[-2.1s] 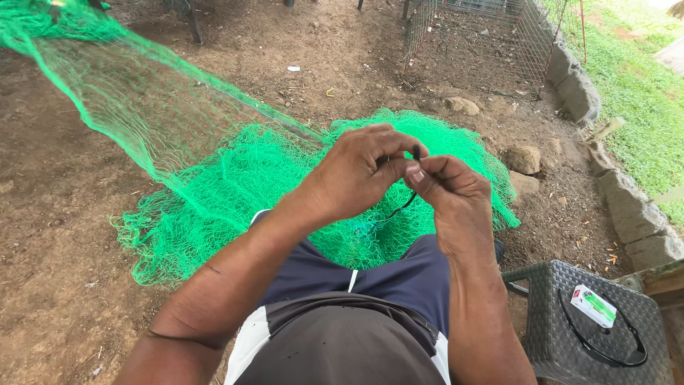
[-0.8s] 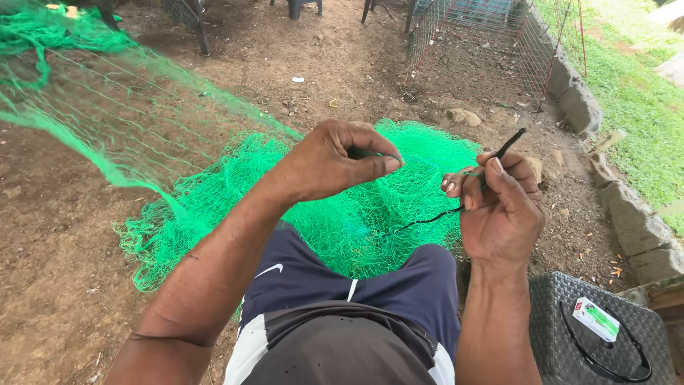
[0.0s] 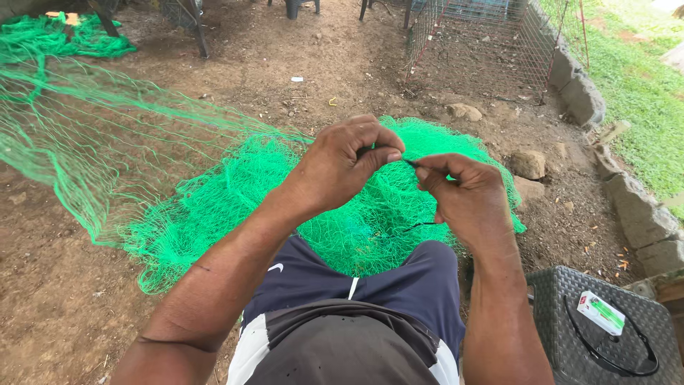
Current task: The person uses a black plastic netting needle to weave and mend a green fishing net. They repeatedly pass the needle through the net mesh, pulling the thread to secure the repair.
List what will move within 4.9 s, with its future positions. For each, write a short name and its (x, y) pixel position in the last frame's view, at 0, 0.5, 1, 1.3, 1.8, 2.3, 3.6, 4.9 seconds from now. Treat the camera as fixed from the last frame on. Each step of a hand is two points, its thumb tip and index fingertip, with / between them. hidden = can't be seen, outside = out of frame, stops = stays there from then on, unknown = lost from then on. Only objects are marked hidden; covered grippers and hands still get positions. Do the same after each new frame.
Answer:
black netting needle with cord: (413, 164) (418, 171) (406, 161) (456, 153) (453, 146) (467, 141) (388, 139) (472, 129)
green fishing net: (273, 176) (274, 178) (271, 179) (300, 209) (303, 207) (307, 210) (270, 179) (306, 207)
left hand: (393, 156)/(392, 149) (409, 181)/(420, 165) (410, 148)/(413, 151) (382, 160)/(388, 150) (375, 141)/(373, 144) (395, 162)/(390, 159) (385, 120)/(394, 118) (386, 144)/(385, 144)
right hand: (420, 171)/(416, 166) (430, 169)/(421, 169) (402, 178)/(402, 165) (449, 172)/(446, 160) (446, 159)/(438, 159) (458, 156)/(449, 153) (434, 170)/(424, 155) (467, 144)/(461, 140)

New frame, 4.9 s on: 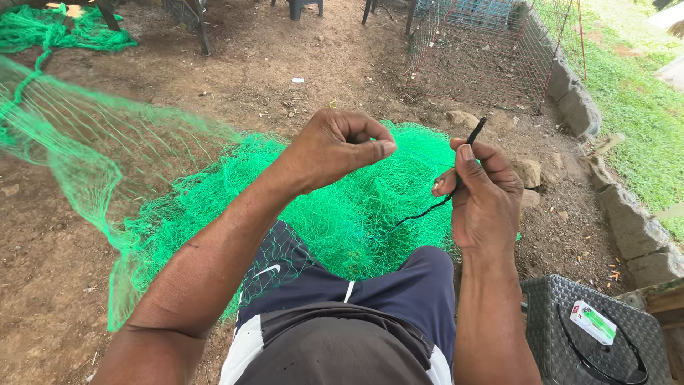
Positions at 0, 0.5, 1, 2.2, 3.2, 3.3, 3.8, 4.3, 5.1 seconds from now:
black netting needle with cord: (472, 137) (409, 166) (408, 165) (395, 157) (448, 150) (444, 147) (452, 142) (405, 173) (399, 174)
green fishing net: (308, 209) (308, 213) (308, 214) (276, 182) (302, 206) (302, 206) (305, 210) (306, 214) (284, 189)
left hand: (389, 149)/(387, 149) (391, 155)/(382, 154) (393, 149)/(389, 152) (401, 135)/(394, 144) (377, 174)/(385, 155) (381, 172)/(391, 149) (387, 160)/(380, 160) (392, 157)/(385, 158) (399, 164)/(405, 155)
right hand: (467, 152)/(462, 148) (417, 177)/(414, 168) (413, 174)/(413, 167) (424, 175)/(417, 172) (443, 168)/(438, 165) (438, 167)/(430, 166) (448, 159)/(440, 157) (414, 181)/(410, 174) (413, 184)/(404, 188)

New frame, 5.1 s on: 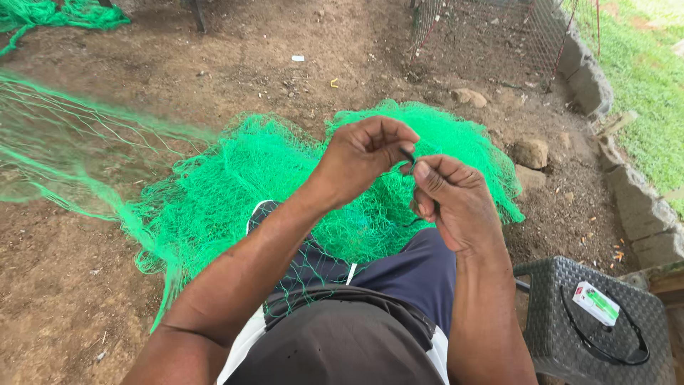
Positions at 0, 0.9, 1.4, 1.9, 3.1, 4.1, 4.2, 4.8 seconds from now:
black netting needle with cord: (408, 156) (405, 177) (443, 165) (472, 157) (398, 159) (451, 156) stops
green fishing net: (289, 171) (302, 172) (339, 213) (343, 211) (292, 167) (328, 195) (327, 195) (332, 200)
left hand: (409, 145)/(416, 136) (410, 162)/(415, 158) (384, 171)/(393, 154) (388, 168)/(383, 168) (395, 136)/(401, 140) (366, 137)/(364, 132) (371, 133)/(365, 132) (382, 127)/(379, 124)
right hand: (423, 167)/(414, 170) (410, 185)/(410, 165) (446, 178)/(442, 178) (473, 169)/(463, 167) (439, 175)/(420, 176) (447, 172)/(446, 169) stops

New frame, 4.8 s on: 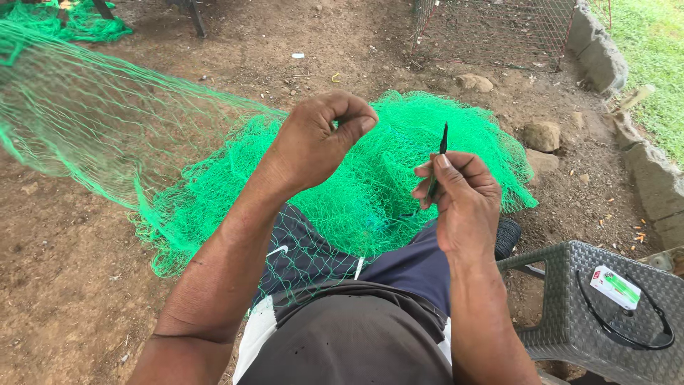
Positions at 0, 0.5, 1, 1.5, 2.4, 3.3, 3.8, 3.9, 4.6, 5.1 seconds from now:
black netting needle with cord: (442, 144) (400, 159) (393, 153) (399, 150) (455, 141) (401, 164) (408, 152) (398, 148) (402, 144) (447, 154)
green fishing net: (326, 198) (273, 161) (269, 166) (277, 164) (321, 195) (273, 163) (279, 162) (277, 162) (278, 165) (314, 191)
left hand: (371, 120)/(369, 117) (389, 136)/(391, 136) (386, 134)/(390, 137) (399, 133)/(403, 138) (378, 139)/(374, 138) (391, 135)/(397, 133) (402, 147)/(403, 149) (392, 123)/(394, 124) (405, 136)/(400, 139) (372, 140)/(371, 137)
right hand: (443, 159)/(437, 159) (408, 168)/(405, 160) (400, 174)/(400, 162) (401, 182)/(402, 150) (455, 159)/(443, 158) (409, 176)/(400, 173) (418, 170)/(405, 166) (417, 172)/(405, 165) (399, 160)/(390, 155) (445, 171)/(439, 167)

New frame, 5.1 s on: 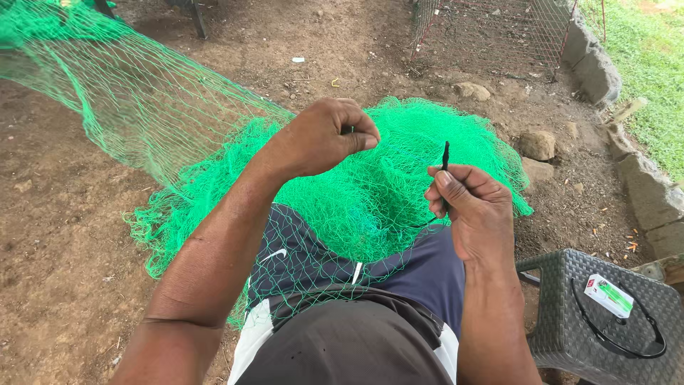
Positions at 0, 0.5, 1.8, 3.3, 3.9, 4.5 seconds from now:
black netting needle with cord: (446, 159) (413, 164) (393, 179) (434, 151) (431, 159) (398, 189)
green fishing net: (315, 195) (261, 172) (291, 172) (380, 170) (374, 182) (322, 147)
left hand: (373, 145)/(371, 142) (361, 152)/(364, 151) (385, 178)/(393, 169) (384, 152)/(388, 141) (392, 158)/(385, 156) (391, 165)/(399, 165)
right hand: (444, 175)/(438, 172) (419, 175)/(415, 171) (393, 184)/(390, 183) (436, 167)/(428, 165) (438, 169)/(432, 169) (414, 194)/(408, 193)

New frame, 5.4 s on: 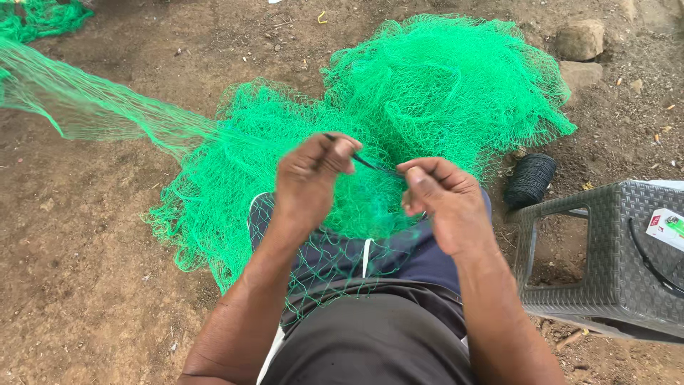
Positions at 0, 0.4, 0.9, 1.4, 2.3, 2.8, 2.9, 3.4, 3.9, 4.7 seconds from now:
black netting needle with cord: (358, 159) (372, 159) (427, 146) (427, 139) (386, 179) (364, 148) (360, 144) (386, 156) (427, 146) (407, 154)
green fishing net: (267, 155) (277, 153) (353, 198) (355, 199) (348, 201) (352, 195) (351, 195) (287, 161) (352, 198) (354, 200)
left hand: (351, 144)/(357, 148) (372, 154)/(378, 157) (361, 166)/(365, 156) (370, 159)/(363, 162) (363, 158)/(374, 151) (363, 141)/(371, 145) (358, 136)/(366, 142) (385, 155)/(388, 156) (362, 164)/(361, 161) (375, 167)/(370, 153)
right hand: (416, 174)/(404, 170) (386, 185)/(384, 165) (430, 172)/(421, 167) (435, 163)/(423, 165) (409, 188)/(401, 184) (419, 178)/(408, 175) (437, 169)/(422, 165) (393, 180)/(392, 167) (437, 170)/(431, 163) (420, 166)/(416, 162)

